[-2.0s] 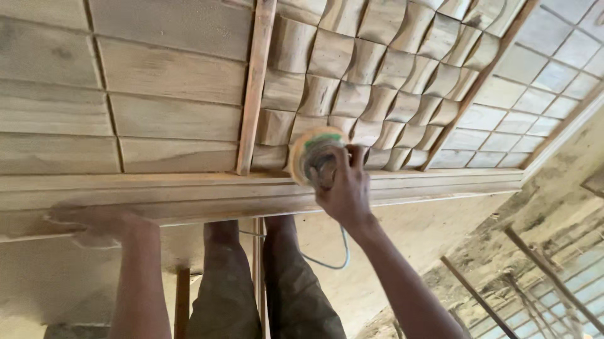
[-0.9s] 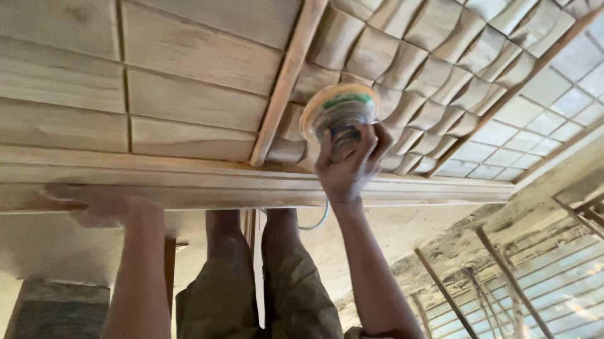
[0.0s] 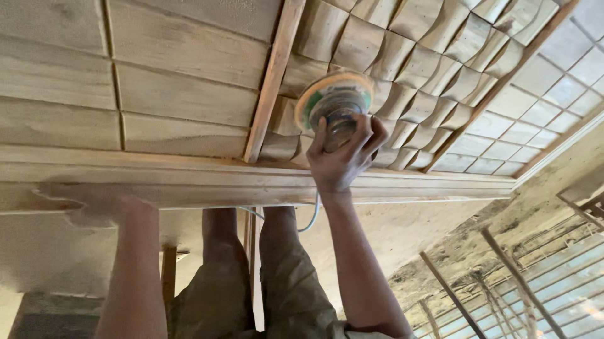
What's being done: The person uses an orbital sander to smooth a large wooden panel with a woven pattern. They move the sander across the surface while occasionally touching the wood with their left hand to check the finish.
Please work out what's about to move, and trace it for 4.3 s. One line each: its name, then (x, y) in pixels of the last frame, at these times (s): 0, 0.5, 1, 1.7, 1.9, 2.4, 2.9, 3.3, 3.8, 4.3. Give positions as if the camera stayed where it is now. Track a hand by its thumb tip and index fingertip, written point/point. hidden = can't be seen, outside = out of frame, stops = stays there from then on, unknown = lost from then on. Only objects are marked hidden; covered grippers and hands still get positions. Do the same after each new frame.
orbital sander with orange and green pad: (336, 111) (348, 86) (313, 140) (340, 123) (343, 90) (359, 102) (327, 122) (268, 104) (329, 102) (362, 74)
left hand: (87, 206)/(44, 184) (82, 196)/(38, 177) (93, 197)/(51, 183) (58, 202)/(56, 200) (107, 84)/outside outside (119, 15)/(56, 1) (77, 44)/(70, 44) (235, 135)/(172, 106) outside
right hand: (327, 114)/(362, 107) (335, 91)/(372, 71) (308, 149)/(334, 124) (330, 142)/(343, 120) (335, 114)/(353, 81) (350, 129)/(354, 97) (314, 145)/(324, 118) (250, 146)/(271, 111) (316, 119)/(349, 103) (342, 78)/(379, 72)

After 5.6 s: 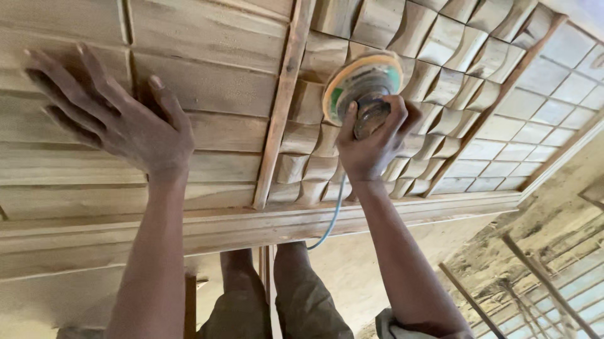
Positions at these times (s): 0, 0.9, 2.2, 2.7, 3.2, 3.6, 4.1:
orbital sander with orange and green pad: (365, 96) (335, 121) (380, 63) (352, 88) (345, 63) (356, 39) (383, 18)
left hand: (150, 81)/(87, 55) (152, 78)/(89, 45) (150, 89)/(86, 58) (123, 88)/(56, 66) (101, 97)/(23, 81) (118, 86)/(48, 62) (130, 93)/(63, 67)
right hand: (357, 101)/(390, 92) (333, 116)/(362, 98) (361, 93)/(383, 49) (328, 102)/(359, 68) (333, 76)/(365, 52) (339, 44)/(371, 19) (374, 6)/outside

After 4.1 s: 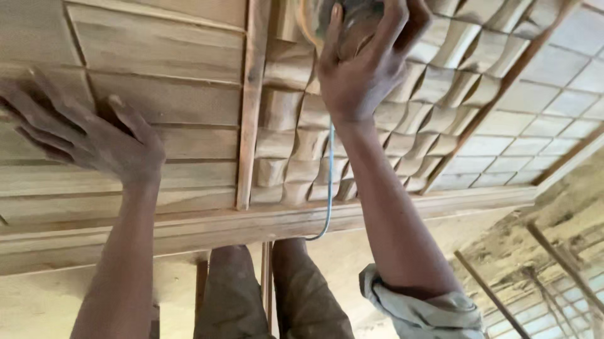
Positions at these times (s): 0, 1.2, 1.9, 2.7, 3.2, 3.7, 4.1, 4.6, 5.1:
orbital sander with orange and green pad: (349, 17) (344, 43) (363, 1) outside (287, 106) (287, 184) (319, 37) outside (408, 1)
left hand: (110, 100)/(44, 78) (131, 95)/(72, 73) (127, 93)/(62, 67) (100, 92)/(26, 68) (91, 89)/(14, 66) (85, 91)/(6, 70) (84, 86)/outside (103, 90)/(24, 65) (111, 91)/(38, 68)
right hand: (340, 4)/outside (346, 37)/(375, 1) (353, 6)/outside (348, 6)/outside (262, 140)/(278, 95) (271, 209)/(279, 189) (287, 66)/(322, 18) (365, 2)/outside outside

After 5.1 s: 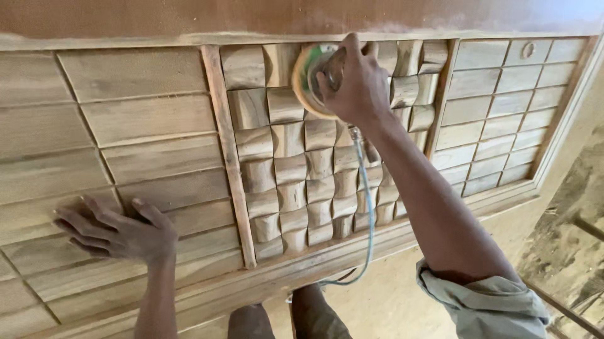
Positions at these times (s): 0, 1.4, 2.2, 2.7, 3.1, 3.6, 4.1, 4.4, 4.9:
orbital sander with orange and green pad: (328, 80) (327, 49) (349, 96) (348, 102) (340, 101) (338, 108) (290, 108) (292, 111) (301, 113)
left hand: (132, 198)/(81, 195) (132, 206)/(81, 207) (134, 197)/(85, 192) (135, 198)/(83, 194) (134, 203)/(86, 200) (136, 206)/(86, 202) (126, 205)/(73, 203) (112, 204)/(59, 208) (107, 214)/(52, 215)
right hand: (317, 74)/(341, 42) (314, 54)/(347, 32) (343, 93)/(368, 68) (340, 111)/(359, 80) (338, 125)/(339, 89) (337, 131)/(340, 93) (281, 118)/(297, 84) (283, 131)/(304, 98) (299, 109)/(312, 96)

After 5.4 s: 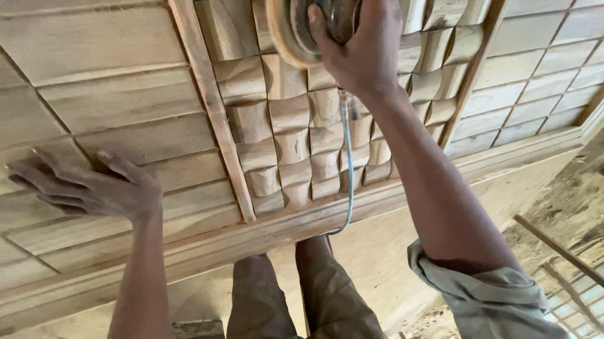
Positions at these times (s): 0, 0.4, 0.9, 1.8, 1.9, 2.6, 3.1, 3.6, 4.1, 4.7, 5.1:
orbital sander with orange and green pad: (321, 23) (347, 99) (314, 85) (330, 28) (339, 14) (349, 46) (320, 68) (357, 100) (355, 92) (328, 141) (307, 141)
left hand: (97, 153)/(37, 151) (108, 146)/(49, 145) (117, 147)/(62, 144) (115, 140)/(61, 138) (118, 144)/(67, 140) (117, 149)/(68, 151) (120, 154)/(69, 146) (128, 145)/(75, 136) (130, 142)/(74, 138) (110, 135)/(111, 136) (98, 148)/(116, 153)
right hand: (318, 13)/outside (339, 103)/(361, 72) (315, 91)/(331, 50) (321, 32)/(357, 4) (335, 23)/(371, 0) (344, 48)/(377, 27) (317, 81)/(334, 44) (364, 128)/(355, 95) (347, 114)/(361, 82) (323, 155)/(336, 131) (297, 153)/(315, 131)

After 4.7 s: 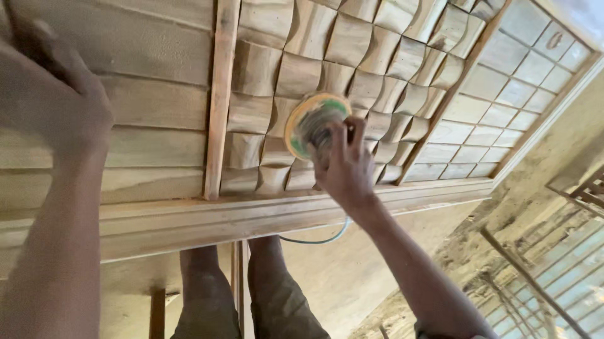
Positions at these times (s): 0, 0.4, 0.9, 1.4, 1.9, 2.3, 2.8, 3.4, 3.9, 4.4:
orbital sander with orange and green pad: (319, 129) (305, 119) (325, 98) (315, 99) (307, 106) (325, 156) (316, 147) (295, 118) (336, 75) (322, 115)
left hand: (48, 41)/(46, 45) (18, 52)/(43, 73) outside outside outside outside (51, 39)/outside (53, 23)/outside (44, 21)/outside (37, 44)/outside
right hand: (309, 144)/(331, 120) (289, 131)/(317, 109) (312, 106)/(344, 88) (300, 117)/(335, 90) (291, 127)/(323, 99) (311, 179)/(319, 158) (303, 156)/(324, 129) (284, 118)/(306, 93) (320, 80)/(359, 55) (314, 115)/(343, 111)

